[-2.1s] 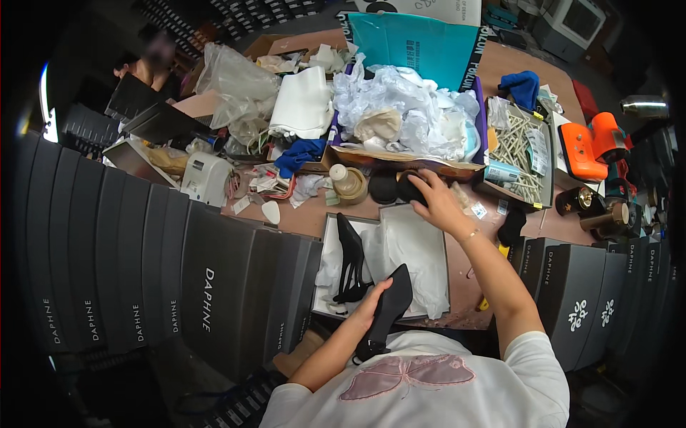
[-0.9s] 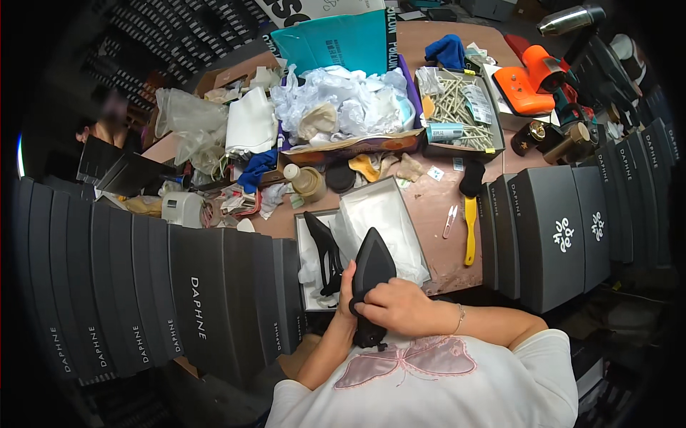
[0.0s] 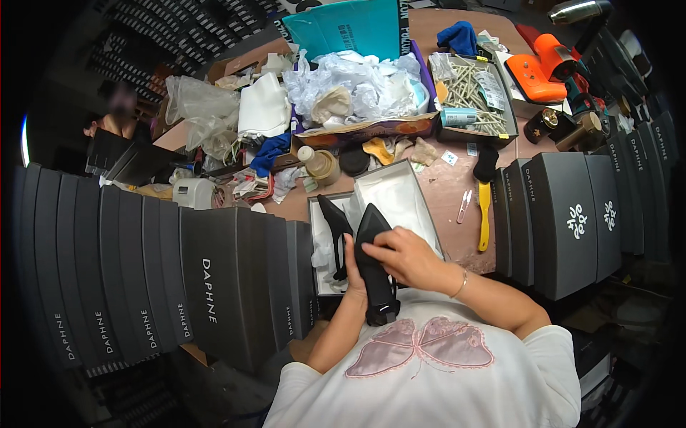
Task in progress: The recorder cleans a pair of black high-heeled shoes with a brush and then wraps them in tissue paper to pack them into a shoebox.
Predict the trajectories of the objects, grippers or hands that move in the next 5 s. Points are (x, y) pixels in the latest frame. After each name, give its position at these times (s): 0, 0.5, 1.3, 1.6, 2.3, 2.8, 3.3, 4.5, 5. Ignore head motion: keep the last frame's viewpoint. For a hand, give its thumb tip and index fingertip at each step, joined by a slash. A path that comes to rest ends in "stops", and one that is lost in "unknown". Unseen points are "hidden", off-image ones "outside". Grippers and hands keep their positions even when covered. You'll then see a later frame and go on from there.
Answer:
black high-heeled shoe: (375, 262) (377, 252) (374, 232) (404, 212) (424, 215) stops
black high-heeled shoe: (337, 230) (337, 230) (337, 230) (340, 231) (367, 258) (375, 246) (390, 240) (406, 277) (388, 262)
black oval sponge: (371, 250) (397, 248) (430, 246) (415, 226) (367, 166) (452, 174) (448, 180) stops
yellow shoe brush: (483, 214) (483, 214) (483, 214) (483, 214) (483, 214) (483, 214) (486, 219) (381, 231) (420, 177)
left hand: (349, 233)/(387, 232) (373, 251)/(392, 248) (373, 222)/(387, 225) (354, 240)/(331, 228) (386, 296)/(389, 278) (376, 275)/(386, 269) (401, 274)/(404, 265) (406, 295)/(408, 291) (391, 289)/(397, 281)
right hand: (386, 265)/(368, 248) (398, 298)/(380, 295) (449, 261)/(440, 243) (420, 238)/(411, 216) (388, 190)/(376, 177) (442, 187)/(451, 166) (487, 231)/(491, 213) (412, 254)/(397, 227) (441, 210)/(439, 177)

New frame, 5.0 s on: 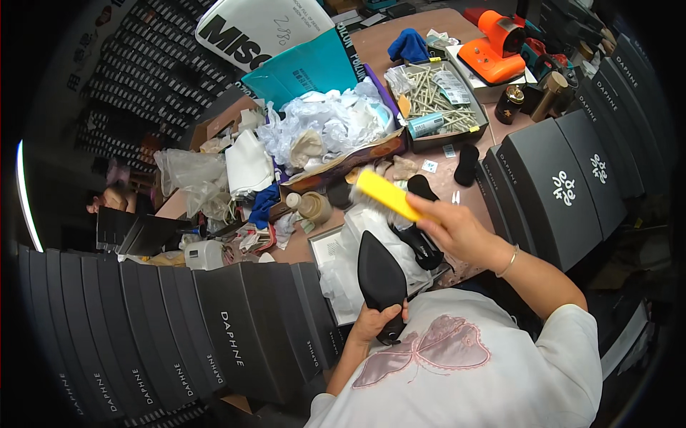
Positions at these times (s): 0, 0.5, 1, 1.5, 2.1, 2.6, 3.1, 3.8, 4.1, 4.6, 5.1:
black high-heeled shoe: (420, 244) (420, 244) (420, 244) (420, 244) (407, 233) (405, 283) (401, 278) (395, 282) (398, 283) (395, 298) (389, 291)
black high-heeled shoe: (382, 284) (354, 279) (338, 273) (337, 272) (342, 264) stops
yellow shoe brush: (394, 199) (409, 213) (413, 265) (430, 255) (463, 224) (397, 211) (459, 206) (468, 244) (456, 200) (413, 198) (452, 162)
left hand: (396, 306)/(403, 298) (325, 278)/(369, 270) (311, 263)/(340, 253) (309, 262)/(337, 254) (413, 252)/(409, 241) (384, 270)/(410, 255) (368, 274)/(416, 269) (348, 279)/(404, 272) (347, 276)/(403, 269) (392, 293)/(404, 276) (403, 294)/(408, 284)
right hand: (420, 224)/(410, 194) (432, 229)/(420, 210) (440, 273)/(426, 259) (451, 273)/(442, 251) (467, 247)/(470, 216) (391, 229)/(390, 208) (466, 253)/(452, 231) (489, 255)/(474, 240) (468, 223)/(458, 197) (411, 235)/(395, 229) (467, 200)/(443, 184)

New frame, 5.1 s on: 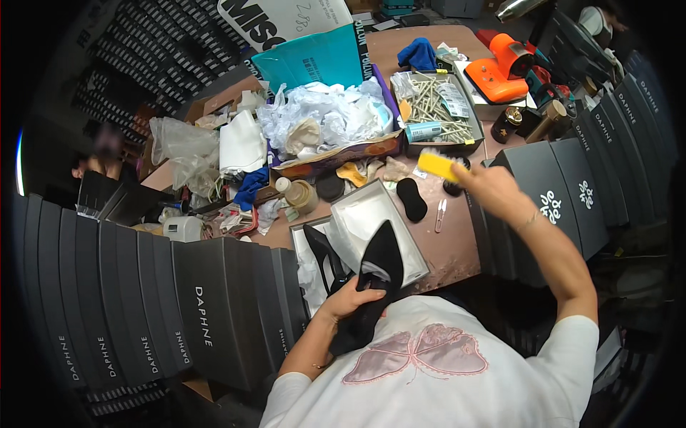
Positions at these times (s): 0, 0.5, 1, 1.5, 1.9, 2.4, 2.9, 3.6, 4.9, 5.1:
black high-heeled shoe: (377, 278) (363, 266) (351, 252) (311, 213) (315, 218) (350, 222) (410, 238) (394, 245) (392, 241) (375, 260)
yellow shoe brush: (446, 169) (417, 176) (388, 172) (357, 257) (383, 267) (458, 213) (456, 227) stops
left hand: (383, 291)/(387, 283) (380, 271)/(362, 245) (339, 241)/(340, 228) (289, 219)/(310, 209) (318, 223)/(337, 201) (354, 213)/(372, 197) (385, 262)/(388, 259) (419, 283)/(430, 281) (386, 252)/(373, 233) (385, 254)/(402, 250)
right hand: (455, 207)/(435, 188) (431, 208)/(412, 191) (412, 186)/(400, 168) (394, 280)/(380, 255) (405, 278)/(396, 255) (458, 231)/(465, 214) (425, 285)/(414, 276) (430, 284)/(430, 283) (415, 275)/(420, 252) (400, 308)/(405, 271)

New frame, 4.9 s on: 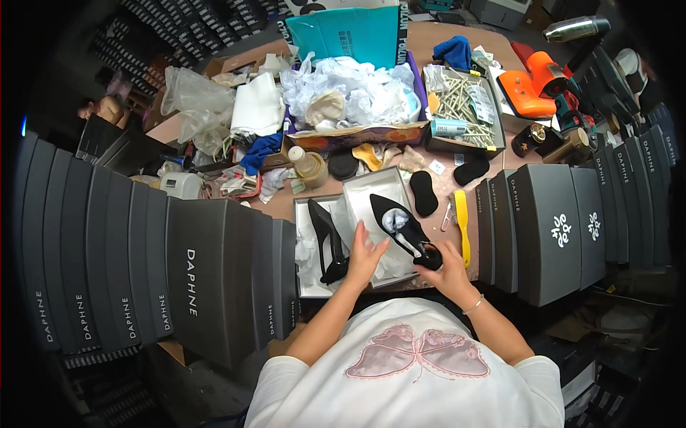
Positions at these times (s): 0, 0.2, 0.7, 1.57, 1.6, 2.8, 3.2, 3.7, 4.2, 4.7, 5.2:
black high-heeled shoe: (405, 230) (389, 244) (450, 276) (451, 283) (450, 276) (472, 283) (463, 286) hidden hidden hidden hidden
white tissue shoe bag: (382, 238) (382, 238) (382, 238) (384, 235) (380, 232) (447, 232) (439, 229) (476, 231) (465, 225) stops
white tissue shoe bag: hidden hidden hidden hidden hidden hidden hidden (385, 218) (385, 218) (400, 248) (339, 342)
left hand: (390, 239)/(380, 218) (390, 241)/(407, 241) (402, 270)/(403, 263) (394, 231)/(386, 229) (389, 241)/(382, 237) (456, 283)/(462, 279) (455, 290)/(460, 287) (452, 325)/(462, 312) (370, 284)/(368, 275) (379, 278)/(357, 248) (307, 346)/(300, 334)
right hand: (417, 269)/(427, 246) (399, 300)/(411, 263) (438, 322)/(451, 296) (487, 309)/(461, 289) (482, 298)/(459, 280) (463, 275)/(454, 263) (450, 280)/(455, 257) (464, 256)/(468, 243) (394, 238)/(388, 215) (412, 233)/(403, 239) (399, 316)/(395, 300)

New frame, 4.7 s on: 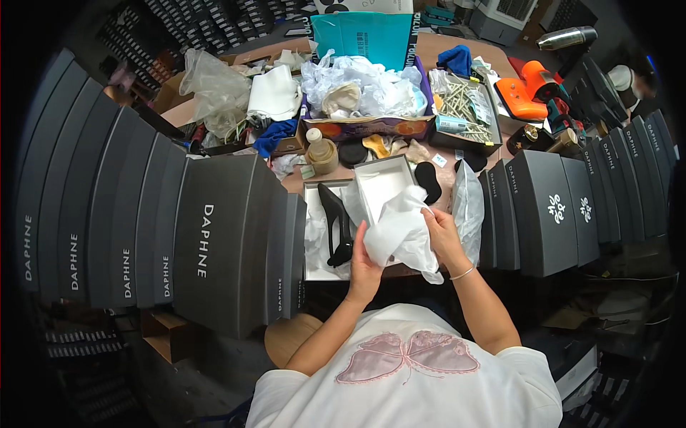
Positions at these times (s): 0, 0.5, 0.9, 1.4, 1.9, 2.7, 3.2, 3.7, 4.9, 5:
black high-heeled shoe: (336, 223) (336, 223) (336, 213) (354, 202) (365, 228) (380, 236) (364, 236) (392, 232) (463, 228) (447, 244)
white tissue shoe bag: (405, 232) (342, 328) (329, 327) (357, 300) (393, 287) hidden hidden (343, 284) (364, 223) (378, 220)
left hand: (390, 252)/(368, 225) (312, 327)/(306, 313) (336, 322)/(332, 305) (340, 277)/(352, 263) (362, 229)/(372, 229) (374, 243)/(386, 253) (367, 246)/(380, 251) (339, 298)/(340, 276) (370, 158)/(367, 155) (377, 156)/(374, 154)
right hand: (420, 211)/(411, 218) (406, 296)/(401, 282) (334, 253)/(330, 248) (403, 250)/(403, 235) (434, 260)/(420, 233) (411, 269)/(408, 264) (403, 284)/(376, 259) (412, 250)/(400, 240) (507, 245)/(487, 238) (489, 260)/(470, 252)

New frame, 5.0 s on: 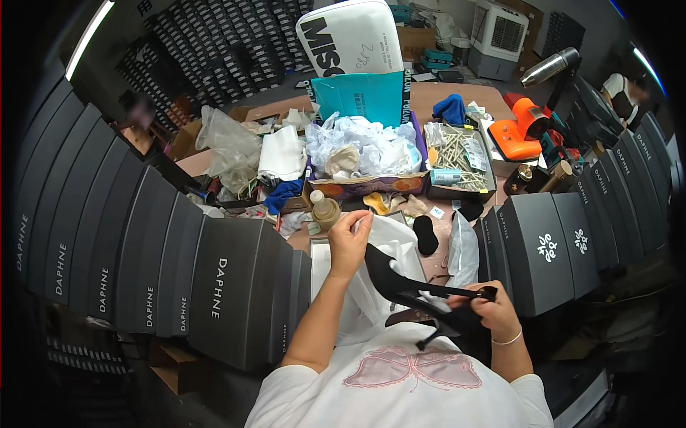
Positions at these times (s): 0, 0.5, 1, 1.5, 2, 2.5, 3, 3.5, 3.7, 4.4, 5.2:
black high-heeled shoe: (427, 294) (399, 285) (427, 265) hidden hidden hidden hidden hidden hidden hidden hidden
white tissue shoe bag: (377, 273) (375, 233) (391, 264) (423, 231) (423, 238) (430, 243) (407, 233) (457, 216) (474, 188) (392, 270) (379, 276)
long white tissue paper sheet: (341, 265) (341, 265) (341, 265) (341, 265) (341, 265) (341, 265) (364, 269) (399, 247) (402, 254) (373, 256) (384, 253)
left hand: (370, 217)/(367, 216) (406, 247)/(405, 243) (395, 243)/(394, 239) (434, 277)/(439, 266) (392, 259)/(400, 251) (363, 284)/(351, 264) (348, 298)/(335, 280) (384, 290)/(394, 259) (378, 295)/(394, 264) (339, 267)/(336, 265) (347, 264)/(349, 259)
right hand: (468, 306)/(452, 300) (408, 314)/(415, 300) (472, 257)/(448, 257) (437, 272)/(434, 265) (408, 286)/(405, 264) (431, 251)/(418, 245) (403, 239)/(399, 232) (457, 228)/(467, 216) (466, 215)/(468, 200) (389, 282)/(392, 272) (381, 299)/(384, 284)

